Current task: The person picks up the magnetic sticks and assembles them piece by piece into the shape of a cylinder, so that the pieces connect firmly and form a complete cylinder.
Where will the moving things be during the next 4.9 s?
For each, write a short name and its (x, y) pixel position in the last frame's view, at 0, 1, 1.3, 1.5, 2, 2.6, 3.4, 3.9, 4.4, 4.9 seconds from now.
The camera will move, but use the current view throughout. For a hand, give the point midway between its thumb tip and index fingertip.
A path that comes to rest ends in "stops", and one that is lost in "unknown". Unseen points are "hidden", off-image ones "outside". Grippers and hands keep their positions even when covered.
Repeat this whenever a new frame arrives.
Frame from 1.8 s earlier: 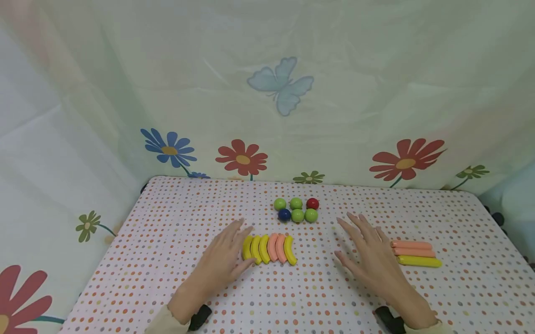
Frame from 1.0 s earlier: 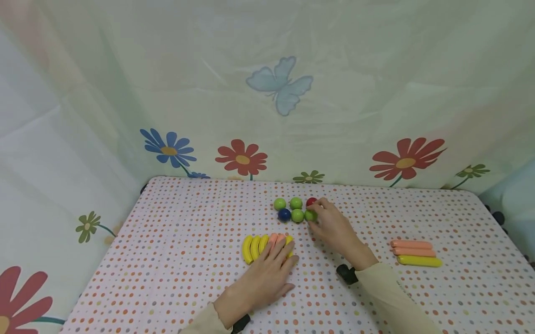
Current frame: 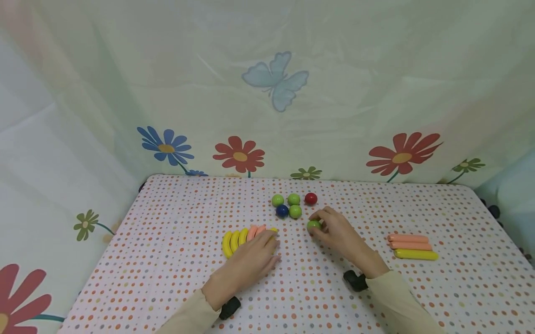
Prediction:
green magnetic ball: (313, 226) (304, 238) (300, 237) (300, 238) (315, 245) (330, 252) (334, 245) (333, 245) (325, 245) (323, 246)
yellow curved magnetic stick: (273, 232) (285, 240) (286, 241) (286, 241) (295, 247) (309, 251) (313, 239) (313, 236) (307, 236) (306, 237)
blue magnetic ball: (282, 211) (282, 211) (282, 211) (282, 211) (282, 211) (284, 216) (284, 226) (286, 242) stops
left hand: (290, 250) (296, 242) (296, 243) (296, 243) (297, 232) (296, 217) (298, 227) (301, 241) stops
right hand: (322, 226) (311, 239) (307, 239) (308, 240) (321, 248) (335, 255) (341, 246) (341, 246) (332, 246) (330, 246)

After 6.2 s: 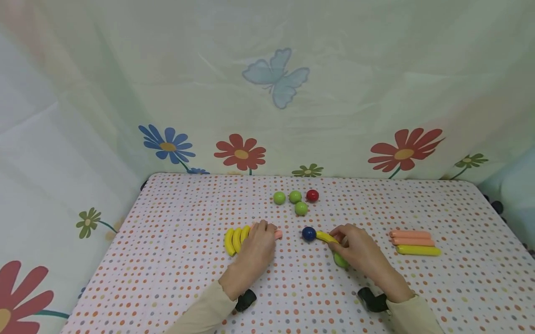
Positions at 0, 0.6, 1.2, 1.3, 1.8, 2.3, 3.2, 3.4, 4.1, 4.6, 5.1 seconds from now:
green magnetic ball: (340, 260) (326, 256) (325, 257) (325, 257) (327, 258) (363, 270) (358, 265) (355, 264) (346, 263) (340, 264) (334, 265)
yellow curved magnetic stick: (329, 239) (316, 236) (314, 237) (314, 237) (315, 236) (350, 246) (350, 239) (349, 238) (345, 237) (340, 238) (336, 241)
blue magnetic ball: (308, 234) (295, 232) (294, 233) (294, 233) (297, 234) (329, 240) (333, 230) (334, 229) (330, 226) (327, 227) (324, 227)
pink curved magnetic stick: (277, 235) (281, 236) (282, 235) (282, 235) (284, 236) (309, 243) (313, 228) (314, 226) (311, 220) (308, 221) (305, 220)
green magnetic ball: (301, 209) (301, 209) (301, 209) (301, 209) (301, 209) (303, 208) (296, 235) (294, 237) (291, 235) (289, 228) (290, 226)
left hand: (285, 237) (290, 236) (291, 235) (290, 236) (295, 236) (315, 211) (311, 236) (309, 237) (308, 236) (305, 231) (306, 229)
right hand: (341, 241) (328, 239) (326, 240) (325, 239) (324, 239) (356, 246) (358, 240) (357, 238) (351, 237) (347, 238) (342, 236)

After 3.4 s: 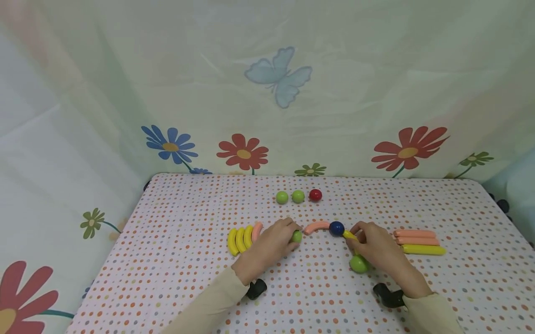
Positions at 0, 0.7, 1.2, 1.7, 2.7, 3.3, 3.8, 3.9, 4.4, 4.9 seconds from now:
green magnetic ball: (359, 263) (349, 262) (344, 264) (337, 265) (336, 276) (332, 279) (331, 278) (331, 279) (324, 277) (290, 268)
yellow curved magnetic stick: (352, 238) (348, 236) (343, 238) (340, 241) (344, 261) (340, 264) (340, 256) (340, 255) (338, 251) (304, 272)
blue magnetic ball: (337, 228) (333, 226) (330, 227) (327, 227) (333, 236) (331, 239) (329, 239) (330, 238) (331, 239) (327, 253)
pink curved magnetic stick: (317, 225) (314, 220) (310, 221) (308, 220) (315, 226) (313, 227) (313, 227) (313, 227) (313, 227) (315, 235)
green magnetic ball: (297, 237) (293, 235) (292, 228) (293, 226) (296, 230) stops
pink curved magnetic stick: (256, 231) (256, 231) (256, 231) (256, 231) (266, 229) (284, 237) stops
left hand: (312, 237) (311, 235) (308, 230) (309, 228) (278, 232) (297, 238) stops
right hand: (360, 237) (354, 236) (350, 237) (345, 236) (340, 237) (338, 240) (335, 254) (333, 271) (330, 283) (296, 272)

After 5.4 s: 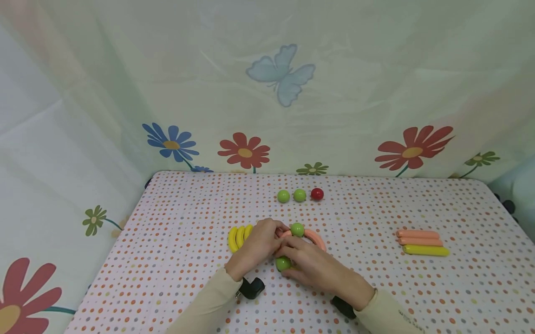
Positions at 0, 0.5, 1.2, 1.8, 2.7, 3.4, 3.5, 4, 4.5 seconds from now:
right hand: (291, 266) (305, 233) (307, 236) (319, 250) (332, 268) (331, 268) (331, 268) (313, 237) (307, 233)

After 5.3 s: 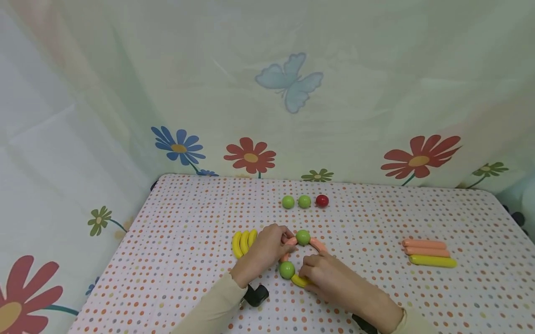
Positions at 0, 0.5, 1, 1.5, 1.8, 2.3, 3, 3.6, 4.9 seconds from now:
pink straight magnetic stick: (425, 244) (425, 244) (426, 244) (420, 239) (382, 226) (301, 217) (305, 223) stops
pink straight magnetic stick: (427, 251) (427, 251) (427, 251) (427, 251) (427, 251) (427, 251) (427, 251) hidden (347, 250)
right hand: (315, 284) (332, 259) (431, 240) (424, 238) (380, 226) (312, 216) (316, 223) (367, 225) (355, 245)

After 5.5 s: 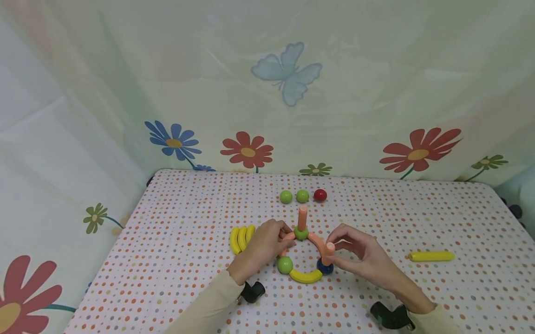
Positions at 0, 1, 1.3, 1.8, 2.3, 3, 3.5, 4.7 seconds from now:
yellow straight magnetic stick: (431, 256) (431, 256) (431, 256) (411, 253) (323, 207) (282, 253) stops
right hand: (340, 250) (399, 257) (437, 262) (415, 252) (332, 215) (292, 255) (293, 255) (312, 215)

